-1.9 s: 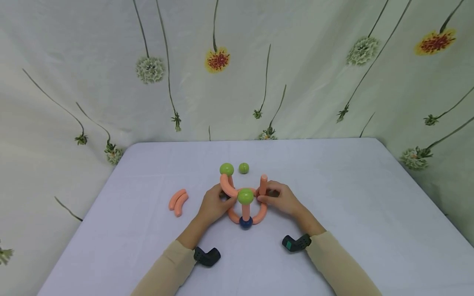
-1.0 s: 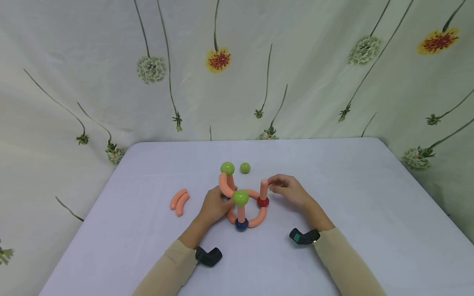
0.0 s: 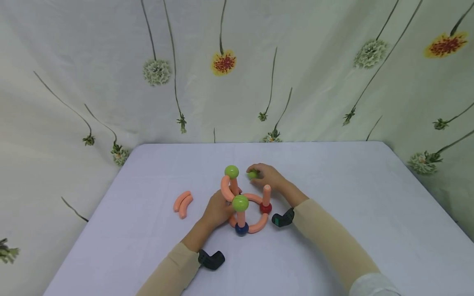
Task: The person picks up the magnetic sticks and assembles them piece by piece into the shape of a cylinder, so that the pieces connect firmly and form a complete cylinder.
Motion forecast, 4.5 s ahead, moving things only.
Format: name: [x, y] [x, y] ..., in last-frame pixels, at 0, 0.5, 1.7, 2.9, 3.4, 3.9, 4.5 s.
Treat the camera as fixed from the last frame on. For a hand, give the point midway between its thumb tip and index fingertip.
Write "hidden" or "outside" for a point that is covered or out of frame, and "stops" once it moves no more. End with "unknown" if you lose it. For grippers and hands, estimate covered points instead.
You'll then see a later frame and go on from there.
magnetic stick and ball structure: [246, 206] [246, 206] [247, 205] [252, 200] stops
green magnetic ball: [253, 173] [269, 172] [269, 182] [270, 171] [271, 169] [271, 169] [270, 165]
right hand: [240, 176] [256, 168] [254, 184] [254, 195] [256, 192] [256, 190] [256, 188]

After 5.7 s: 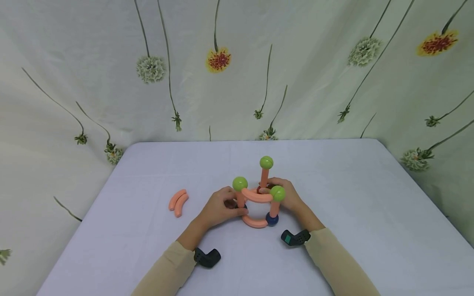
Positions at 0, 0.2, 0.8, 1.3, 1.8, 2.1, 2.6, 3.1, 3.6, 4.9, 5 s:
curved pink magnetic stick: [180, 205] [180, 205] [180, 205] [180, 205] [181, 202] [182, 200] [186, 202] [207, 186] [229, 166] [248, 164] [248, 165]
left hand: [236, 208] [236, 208] [237, 207] [228, 208] [179, 197] [176, 198] [179, 201] [202, 184] [227, 165] [244, 164] [244, 164]

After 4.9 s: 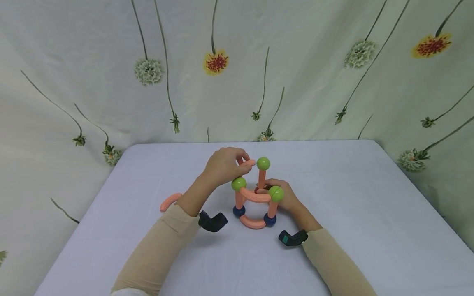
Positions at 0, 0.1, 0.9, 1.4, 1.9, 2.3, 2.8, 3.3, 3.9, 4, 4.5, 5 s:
magnetic stick and ball structure: [256, 201] [256, 201] [256, 199] [256, 198] [255, 195] [254, 187] [259, 185] [260, 191] [260, 194] [261, 195] [248, 178] [254, 183]
green magnetic ball: [263, 164] [263, 164] [263, 164] [263, 164] [250, 162] [239, 158] [240, 165] [240, 179] [242, 192] [244, 193] [239, 180] [253, 188]
curved pink magnetic stick: [245, 165] [245, 166] [245, 167] [245, 167] [236, 172] [235, 173] [249, 182] [256, 192] [263, 198] [265, 198] [256, 178] [270, 181]
left hand: [241, 165] [241, 165] [223, 194] [233, 212] [235, 216] [243, 212] [255, 220] [232, 209] [241, 216] [242, 218] [235, 203] [241, 210]
right hand: [248, 188] [248, 188] [248, 188] [249, 187] [263, 179] [263, 190] [261, 184] [257, 184] [250, 183] [249, 183] [257, 182] [253, 187]

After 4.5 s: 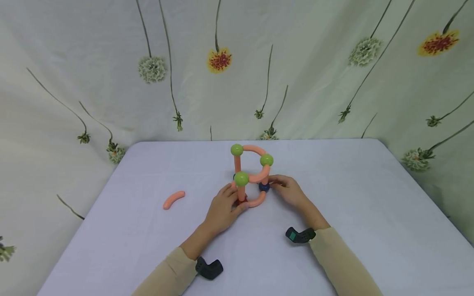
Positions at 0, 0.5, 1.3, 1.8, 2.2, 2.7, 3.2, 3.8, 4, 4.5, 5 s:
green magnetic ball: [241, 178] [256, 186] stops
curved pink magnetic stick: [259, 177] [273, 179] stops
curved pink magnetic stick: [173, 198] [173, 198] [173, 198] [172, 197] [171, 196] [171, 195] [189, 193] [226, 186] [229, 183] [234, 177] [236, 175]
left hand: [238, 202] [244, 208] [231, 202] [166, 190] [164, 195] [164, 194] [182, 188] [220, 178] [224, 176] [228, 169] [229, 167]

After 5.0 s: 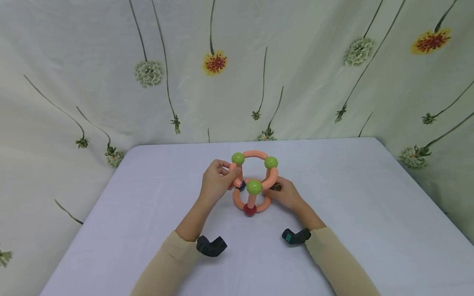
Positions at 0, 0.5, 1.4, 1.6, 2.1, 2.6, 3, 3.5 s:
right hand: [254, 186] [254, 186] [254, 186] [255, 185] [268, 162] [243, 186] [243, 184] unknown

